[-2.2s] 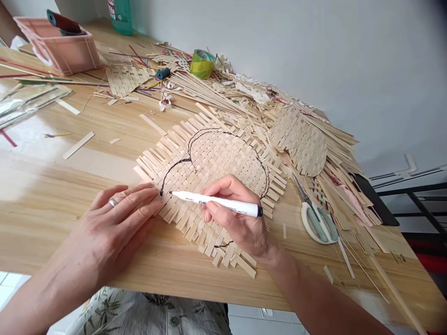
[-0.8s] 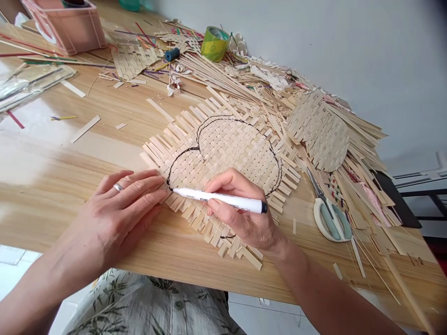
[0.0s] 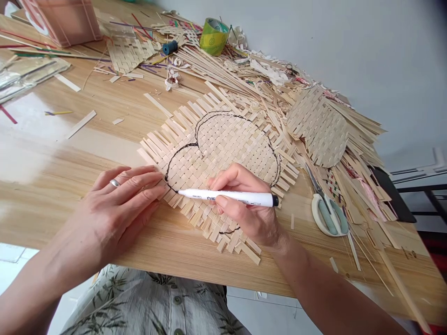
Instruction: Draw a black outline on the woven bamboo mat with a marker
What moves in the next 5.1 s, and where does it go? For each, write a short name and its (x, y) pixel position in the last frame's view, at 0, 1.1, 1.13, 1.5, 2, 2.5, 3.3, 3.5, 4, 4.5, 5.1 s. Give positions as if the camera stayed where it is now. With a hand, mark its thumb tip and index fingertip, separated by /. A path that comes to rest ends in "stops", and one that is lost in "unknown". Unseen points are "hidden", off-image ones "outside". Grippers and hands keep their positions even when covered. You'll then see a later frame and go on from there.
white marker with black end: (228, 197) (240, 201) (240, 201) (246, 204) (250, 205) (254, 207) (266, 211) (269, 210) (273, 213) (273, 215) (278, 217)
right hand: (213, 196)/(218, 195) (222, 201)/(228, 203) (223, 201)/(229, 203) (226, 203)/(232, 207) (231, 205)/(236, 209) (235, 210)/(244, 213) (243, 214)/(257, 218) (245, 213)/(260, 218) (248, 216)/(264, 223) (248, 219)/(266, 227) (254, 222)/(271, 232)

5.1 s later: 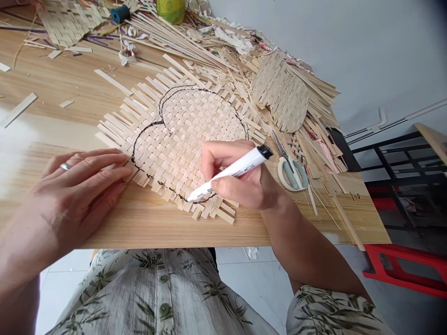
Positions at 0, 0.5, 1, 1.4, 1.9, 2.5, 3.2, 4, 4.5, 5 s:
white marker with black end: (230, 174) (233, 174) (237, 173) (275, 111) (256, 110) (262, 104) (259, 103) (255, 105) (253, 105) (246, 113)
woven bamboo mat with black outline: (189, 142) (189, 142) (189, 142) (189, 142) (187, 141) (193, 147) (193, 157) stops
left hand: (119, 184)/(139, 170) (120, 183)/(136, 170) (121, 186)/(135, 170) (114, 187)/(135, 173) (80, 167)/(86, 147) (81, 165)/(82, 150) (87, 169)/(88, 151) (96, 185)/(104, 170) (91, 179)/(100, 166) (82, 168)/(103, 160)
right hand: (212, 183)/(225, 188) (216, 183)/(230, 186) (220, 184)/(235, 186) (255, 114)/(256, 115) (247, 110)/(241, 103) (250, 102)/(245, 95) (250, 101)/(242, 96) (245, 103)/(233, 98) (242, 102)/(232, 98) (239, 106)/(230, 106)

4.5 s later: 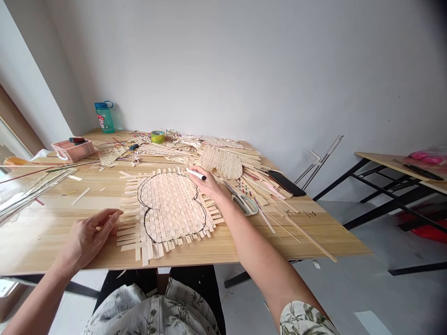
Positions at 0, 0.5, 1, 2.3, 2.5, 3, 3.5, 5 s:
white marker with black end: (196, 174) (186, 179) (170, 177) (166, 183) (167, 183) (165, 184) (165, 185) (159, 188)
left hand: (118, 216)/(120, 216) (116, 212)/(121, 213) (144, 174)/(141, 174) (145, 178)/(147, 179) (146, 178)/(147, 179) (146, 178)/(148, 179) (146, 179)/(148, 179) (142, 178)/(145, 177)
right hand: (189, 174)/(187, 173) (179, 177)/(181, 177) (163, 180)/(165, 177) (162, 186)/(162, 184) (162, 186)/(162, 183) (162, 188)/(160, 184) (162, 188)/(160, 184) (165, 191)/(152, 187)

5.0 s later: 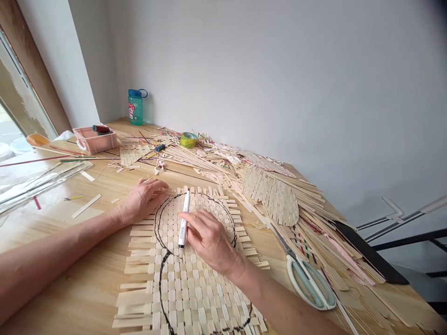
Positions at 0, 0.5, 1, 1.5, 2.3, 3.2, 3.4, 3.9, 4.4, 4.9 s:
white marker with black end: (184, 219) (184, 220) (188, 217) (179, 225) (187, 224) (196, 214) stops
left hand: (164, 193)/(167, 191) (160, 186)/(160, 190) (166, 197)/(159, 205) (165, 200)/(163, 203) stops
right hand: (192, 224)/(177, 216) (193, 223)/(178, 216) (191, 223)/(181, 217) (183, 227)/(172, 223) (188, 227)/(178, 221) (192, 217)/(186, 213) stops

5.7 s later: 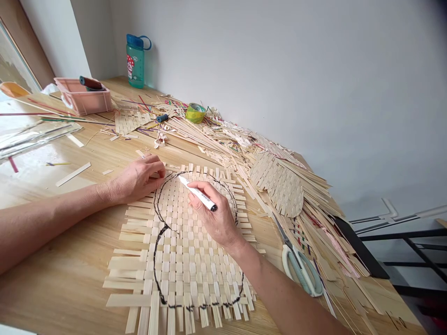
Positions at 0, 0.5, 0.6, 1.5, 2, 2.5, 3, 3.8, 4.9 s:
white marker with black end: (198, 193) (197, 195) (196, 195) (197, 197) (197, 199) (197, 199) (196, 202) (196, 203) (201, 206)
right hand: (191, 194)/(187, 189) (190, 197)/(185, 192) (190, 197)/(185, 192) (189, 199)/(184, 194) (189, 201)/(185, 197) (190, 201)/(185, 197) (188, 204)/(184, 202) (190, 205)/(185, 201) (195, 205)/(190, 206)

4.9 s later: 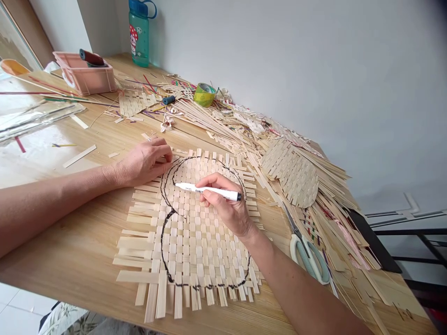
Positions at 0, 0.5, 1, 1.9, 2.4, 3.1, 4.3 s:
white marker with black end: (209, 191) (213, 193) (213, 195) (218, 200) (219, 203) (310, 144) (236, 169)
right hand: (203, 190)/(198, 191) (206, 193)/(201, 193) (208, 194)/(202, 196) (211, 200)/(208, 204) (212, 202)/(208, 208) (291, 142)/(290, 131) (238, 179)/(226, 162)

